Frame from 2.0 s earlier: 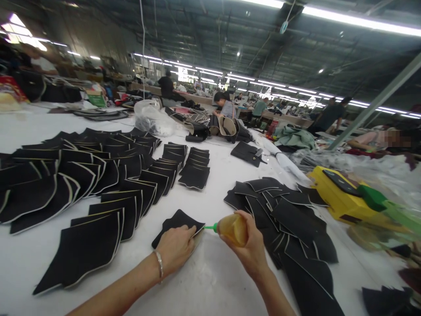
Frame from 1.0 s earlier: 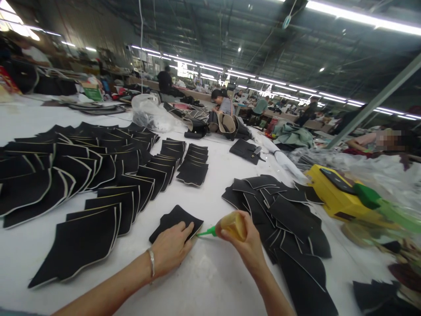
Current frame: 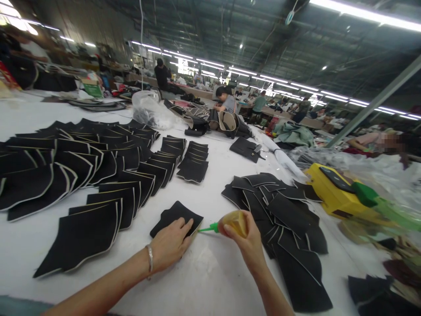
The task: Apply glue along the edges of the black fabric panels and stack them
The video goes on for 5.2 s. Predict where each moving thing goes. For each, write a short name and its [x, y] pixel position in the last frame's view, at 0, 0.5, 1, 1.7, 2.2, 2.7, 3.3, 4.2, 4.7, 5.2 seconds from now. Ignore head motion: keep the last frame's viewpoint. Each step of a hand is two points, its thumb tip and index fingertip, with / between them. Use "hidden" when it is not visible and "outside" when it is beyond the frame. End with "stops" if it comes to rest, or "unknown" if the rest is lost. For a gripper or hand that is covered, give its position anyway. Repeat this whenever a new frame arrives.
glue squeeze bottle with green nozzle: [232, 225] [226, 233] [223, 239] [224, 240] [224, 244] [227, 240] [230, 235] [222, 244] [224, 247] [236, 237]
left hand: [190, 234]/[194, 224] [189, 235]/[194, 224] [187, 238]/[193, 235] [185, 237]/[188, 242] [185, 233]/[193, 221] stops
right hand: [226, 226]/[235, 215] [220, 235]/[229, 222] [218, 238]/[226, 224] [219, 242]/[227, 231] [221, 243]/[228, 231] [226, 237]/[230, 230] [228, 233]/[236, 222] [219, 241]/[227, 230] [222, 243]/[227, 235] [239, 229]/[235, 227]

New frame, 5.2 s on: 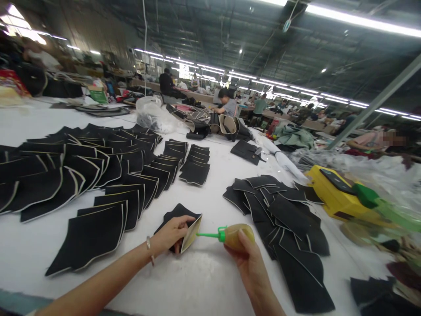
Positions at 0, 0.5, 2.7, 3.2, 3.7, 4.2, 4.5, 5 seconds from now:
glue squeeze bottle with green nozzle: [237, 237] [228, 238] hidden hidden hidden [300, 246] [280, 242] [268, 236]
black fabric panel: [180, 222] [181, 222] [195, 174] stops
black fabric panel: [235, 197] [235, 197] [235, 197] [237, 201] [212, 219] [186, 223] stops
left hand: [190, 233]/[197, 222] [188, 227]/[195, 217] [214, 185]/[210, 185] [233, 202]/[240, 194] [217, 197]/[222, 204] [197, 242]/[201, 224] [194, 241]/[199, 228] [196, 243]/[200, 228]
right hand: [241, 229]/[236, 227] [229, 231]/[228, 230] unknown

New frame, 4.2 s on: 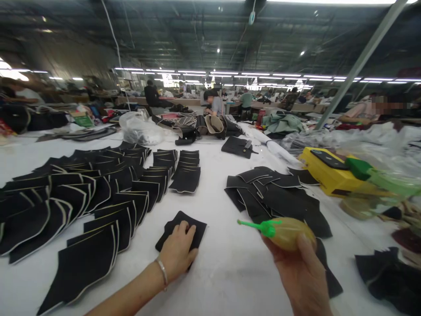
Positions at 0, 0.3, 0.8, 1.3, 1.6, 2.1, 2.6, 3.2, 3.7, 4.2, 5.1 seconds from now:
glue squeeze bottle with green nozzle: [288, 234] [269, 234] [259, 230] [255, 231] [248, 232] [227, 229] [229, 226] [227, 231] [228, 229] [221, 244] [232, 234]
left hand: [193, 249]/[196, 230] [189, 250]/[195, 235] [191, 251]/[195, 234] [191, 245]/[194, 241] [192, 232]/[196, 236] [192, 231]/[200, 228] [192, 233]/[199, 227] stops
right hand: [298, 231]/[291, 222] [272, 231]/[269, 222] [260, 227]/[258, 220] [255, 227]/[256, 220] [244, 231]/[253, 219] [216, 233]/[229, 211] [217, 230]/[230, 211] [217, 230]/[230, 215] [217, 231]/[229, 219] [213, 243]/[223, 228] [226, 233]/[232, 222]

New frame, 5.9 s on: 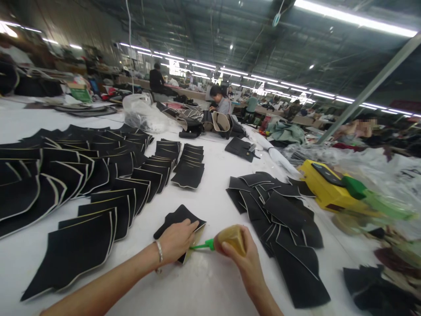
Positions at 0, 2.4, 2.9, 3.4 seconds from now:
glue squeeze bottle with green nozzle: [230, 241] [231, 221] stops
black fabric panel: [180, 226] hidden [173, 227] [168, 226]
crumpled black rag: [375, 290] [375, 290] [360, 296] [196, 230]
right hand: [225, 240]/[232, 229] [332, 250]/[350, 240] [358, 295]/[360, 276] [195, 243]/[191, 237]

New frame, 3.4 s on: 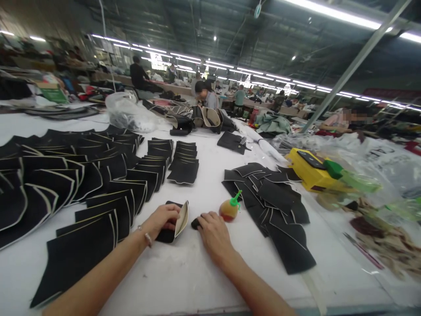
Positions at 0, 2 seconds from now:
black fabric panel: [171, 221] [183, 176]
crumpled black rag: [197, 223] [360, 248]
left hand: [183, 217]/[183, 215] [179, 185]/[172, 184]
right hand: [198, 233]/[194, 229] [353, 223]/[360, 212]

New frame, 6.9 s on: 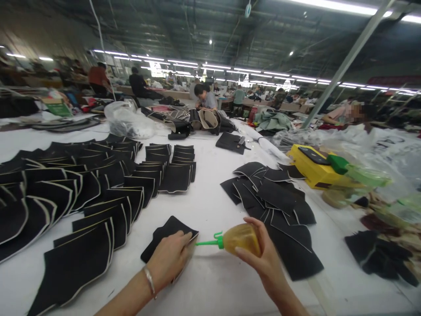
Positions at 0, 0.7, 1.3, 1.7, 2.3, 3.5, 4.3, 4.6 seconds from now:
glue squeeze bottle with green nozzle: [240, 240] [221, 241] [221, 243] [225, 239] [219, 260] [222, 253] [258, 240] [295, 236]
black fabric panel: [169, 241] [168, 239] [169, 239] [168, 240] [168, 241] [169, 241] [170, 241] [175, 249]
left hand: [183, 244]/[189, 249] [185, 242]/[194, 242] [185, 246]/[196, 236] [187, 245]/[196, 233] [185, 246]/[195, 233] [185, 246]/[194, 233] [184, 248]/[192, 232] [166, 235]/[162, 232]
right hand: [237, 244]/[246, 219] [214, 249]/[216, 223] [214, 248]/[216, 225] [216, 247]/[222, 223] [212, 264]/[217, 234] [216, 258]/[221, 231] [266, 229]/[251, 226] [302, 233]/[279, 220]

